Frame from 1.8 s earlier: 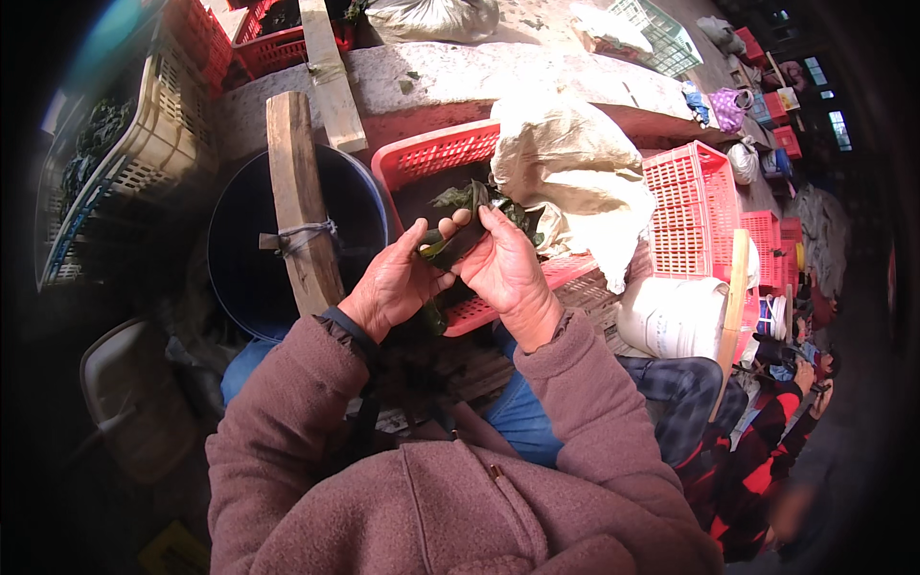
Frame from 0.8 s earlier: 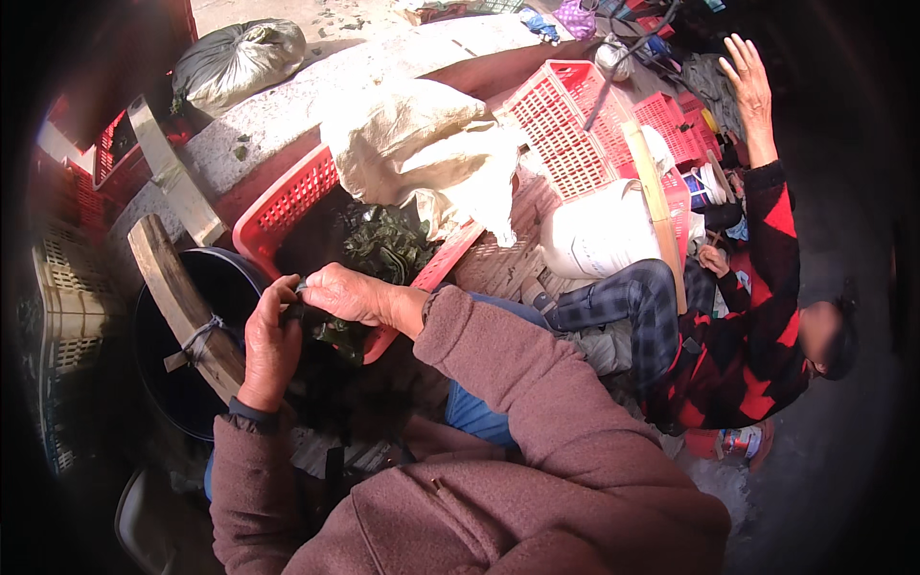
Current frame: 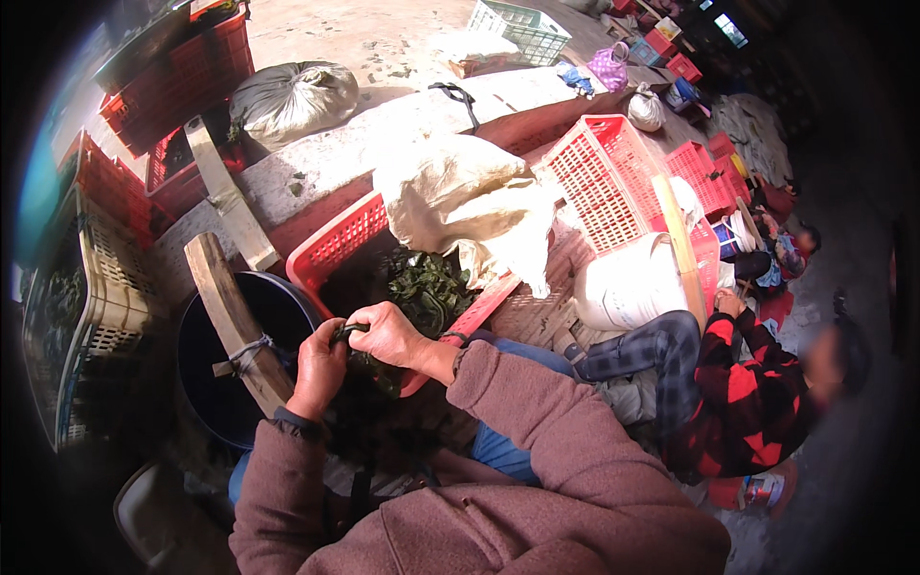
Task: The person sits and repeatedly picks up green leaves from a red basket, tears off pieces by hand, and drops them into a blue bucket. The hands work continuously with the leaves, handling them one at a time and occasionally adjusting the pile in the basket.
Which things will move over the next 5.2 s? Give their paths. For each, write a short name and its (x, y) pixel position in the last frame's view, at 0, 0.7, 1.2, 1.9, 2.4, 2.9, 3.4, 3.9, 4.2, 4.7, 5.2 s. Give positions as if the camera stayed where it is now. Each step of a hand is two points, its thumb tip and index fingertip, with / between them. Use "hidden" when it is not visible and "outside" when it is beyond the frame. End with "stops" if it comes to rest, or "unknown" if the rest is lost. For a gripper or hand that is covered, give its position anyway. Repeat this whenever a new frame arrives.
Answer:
long green seaweed leaf: (354, 339) (377, 350) (359, 355) (352, 331) (340, 320) (309, 351) (249, 374) (254, 320) (272, 338) (243, 382) (255, 340)
left hand: (342, 340)/(349, 323) (357, 347)/(357, 324) (348, 338)/(353, 330) (343, 324)/(350, 307) (310, 309)/(327, 306) (301, 356)/(308, 348) (237, 381)/(243, 378) (222, 385)/(239, 395) (314, 409)/(297, 377) (231, 386)/(237, 380) (223, 364)/(236, 368)
right hand: (354, 339)/(349, 336) (370, 330)/(361, 331) (361, 351)/(349, 345) (364, 302)/(342, 320) (361, 320)/(363, 324) (339, 364)/(332, 356) (264, 373)/(266, 366) (265, 314)/(266, 325) (272, 335)/(256, 331) (264, 378)/(269, 377) (254, 337)/(259, 345)

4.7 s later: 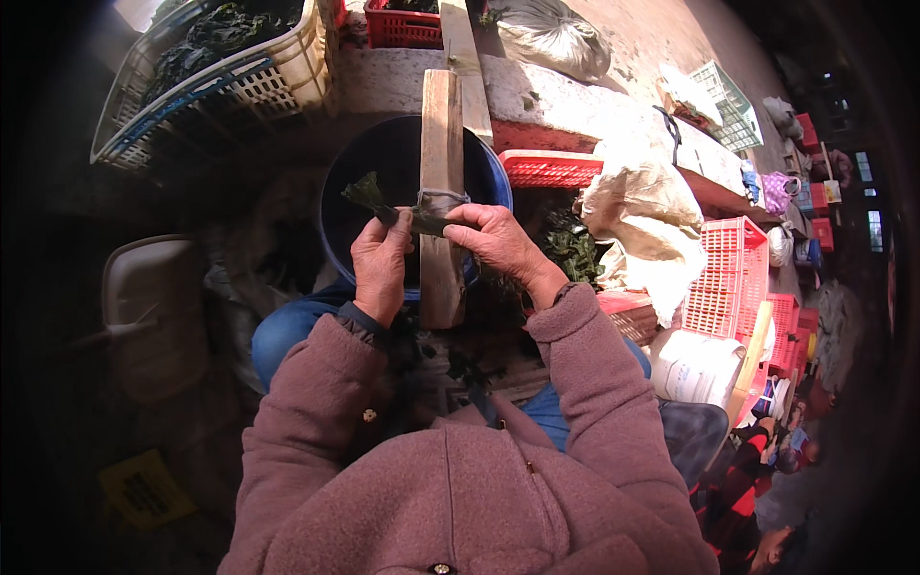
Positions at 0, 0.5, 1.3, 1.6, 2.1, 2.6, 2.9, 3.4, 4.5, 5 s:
long green seaweed leaf: (420, 220) (443, 194) (580, 223) (581, 230) (595, 249) (576, 250) (574, 230) (555, 262) (558, 260) (548, 255)
left hand: (407, 215)/(414, 214) (385, 191)/(396, 204) (558, 245)/(565, 231) (563, 257)/(558, 254) (561, 270)/(568, 258) (550, 249)/(535, 268) (546, 225)/(558, 231) (550, 256)/(551, 254) (540, 232)/(556, 220) (547, 261)/(550, 231)
right hand: (449, 231)/(446, 233) (450, 190)/(446, 200) (622, 191)/(607, 181) (620, 203)/(611, 202) (644, 208)/(635, 205) (624, 220)/(611, 214) (600, 228)/(583, 231) (561, 234)/(557, 245) (590, 225)/(551, 244) (557, 268)/(551, 259)

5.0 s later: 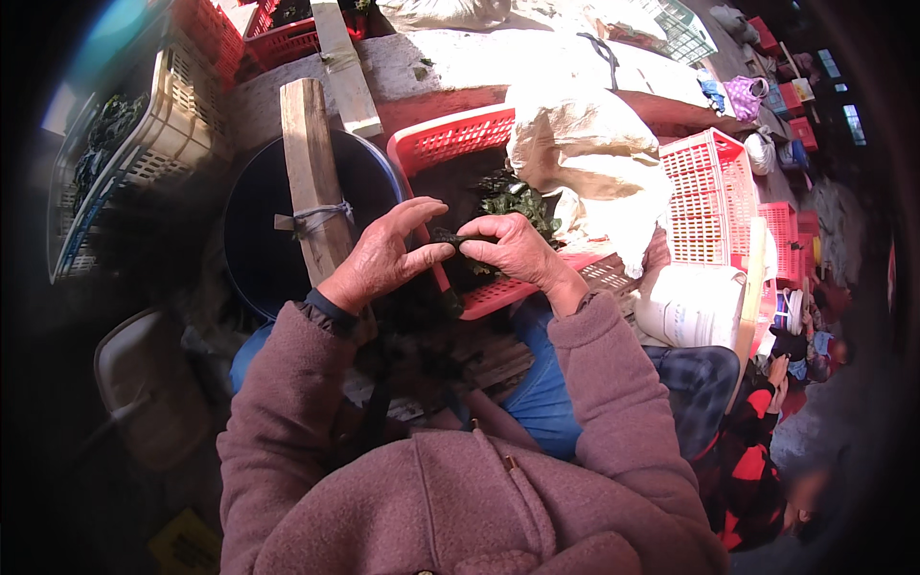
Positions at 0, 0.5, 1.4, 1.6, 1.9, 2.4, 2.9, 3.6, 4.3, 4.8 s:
long green seaweed leaf: (448, 239) (409, 260) (381, 209) (390, 208) (410, 194) (440, 169) (446, 191) (442, 197) (442, 171) (471, 176)
left hand: (443, 248)/(443, 212) (390, 280)/(390, 272) (278, 242)/(272, 231) (317, 249)/(315, 243) (383, 206)/(373, 181) (433, 196)/(424, 175) (436, 193)/(443, 173) (378, 159)/(391, 155) (428, 190)/(440, 175) (443, 198)/(447, 179)
right hand: (464, 250)/(458, 240) (418, 265)/(419, 256) (370, 177)/(363, 172) (392, 173)/(381, 161) (427, 151)/(413, 137) (463, 156)/(449, 150) (456, 179)/(446, 169) (456, 176)/(447, 158) (444, 181)/(443, 171) (501, 147)/(492, 142)

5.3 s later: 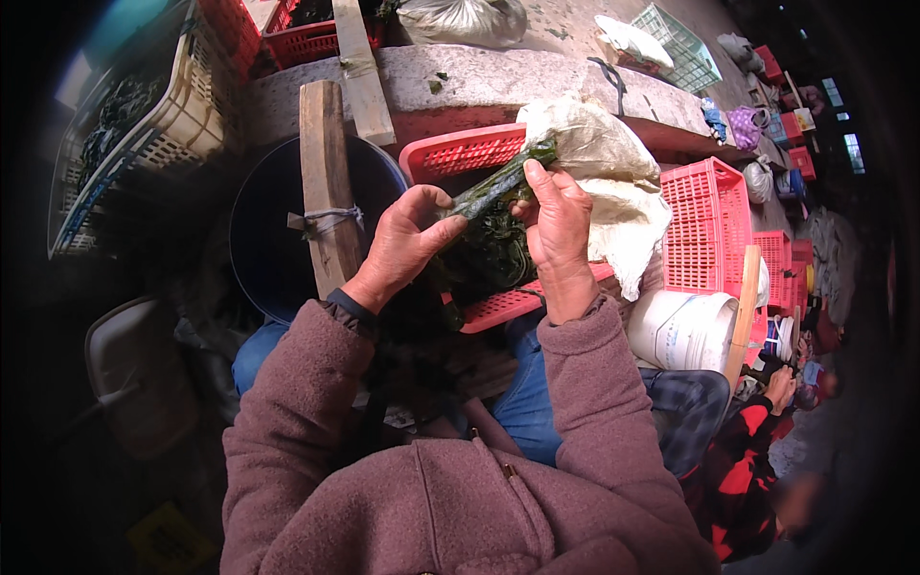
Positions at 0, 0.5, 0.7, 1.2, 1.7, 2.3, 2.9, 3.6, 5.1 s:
long green seaweed leaf: (492, 190) (490, 188) (491, 189) (497, 188) (476, 201) (452, 227) (451, 242) (447, 251) (432, 225)
left hand: (457, 223)/(449, 209) (459, 230)/(454, 204) (453, 221)/(445, 184) (451, 223)/(453, 219) (442, 211)/(458, 235) (451, 243)/(452, 252) (443, 251)/(444, 241) (430, 255)/(432, 246) (401, 205)/(412, 202)
right hand: (532, 163)/(524, 166) (535, 163)/(529, 159) (541, 163)/(534, 161) (540, 165)/(528, 158) (518, 177)/(488, 173) (461, 225)/(457, 214) (450, 229)/(457, 252) (448, 249)/(438, 246) (455, 233)/(446, 238)

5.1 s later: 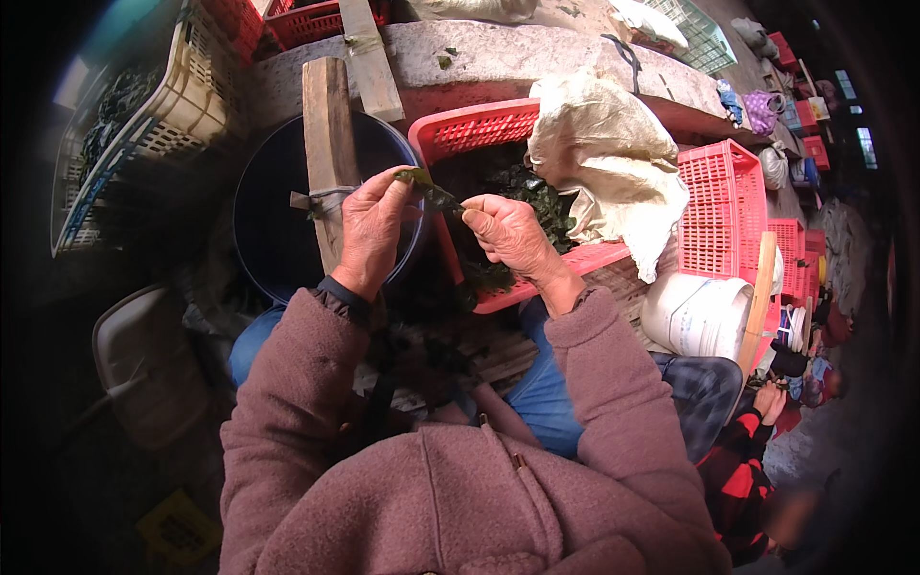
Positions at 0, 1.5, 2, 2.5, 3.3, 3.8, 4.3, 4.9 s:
long green seaweed leaf: (443, 201) (392, 244) (319, 211) (352, 180) (452, 192) (491, 197) (487, 199) (484, 214)
left hand: (410, 181)/(422, 178) (376, 257)/(376, 234) (301, 224)/(298, 213) (302, 219)/(305, 214) (447, 214)/(447, 197) (479, 204)/(473, 183) (461, 196)/(471, 190) (472, 215)/(476, 218)
right hand: (467, 210)/(458, 215) (412, 248)/(401, 242) (335, 211)/(331, 204) (360, 172)/(351, 177) (454, 186)/(437, 185) (504, 181)/(486, 170) (507, 171)/(497, 171) (495, 186)/(496, 180)

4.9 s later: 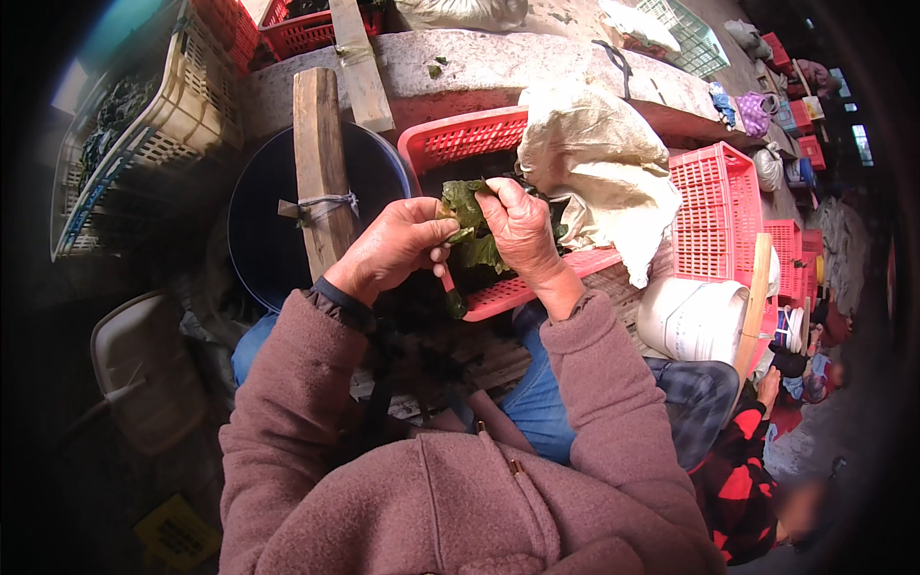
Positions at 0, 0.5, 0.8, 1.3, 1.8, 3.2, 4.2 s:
long green seaweed leaf: (470, 221) (516, 207) (504, 200) (499, 198) (480, 209) (370, 218) (316, 219)
left hand: (457, 223)/(461, 226) (446, 240)/(442, 211) (468, 225)/(470, 207) (465, 216)/(467, 220) (454, 219)/(453, 223) (347, 224)/(354, 221) (287, 207)/(297, 215)
right hand: (480, 194)/(482, 188) (551, 162)/(541, 170) (538, 164)/(521, 165) (533, 163)/(515, 163) (510, 155)/(493, 160) (362, 197)/(356, 194) (306, 187)/(309, 188)

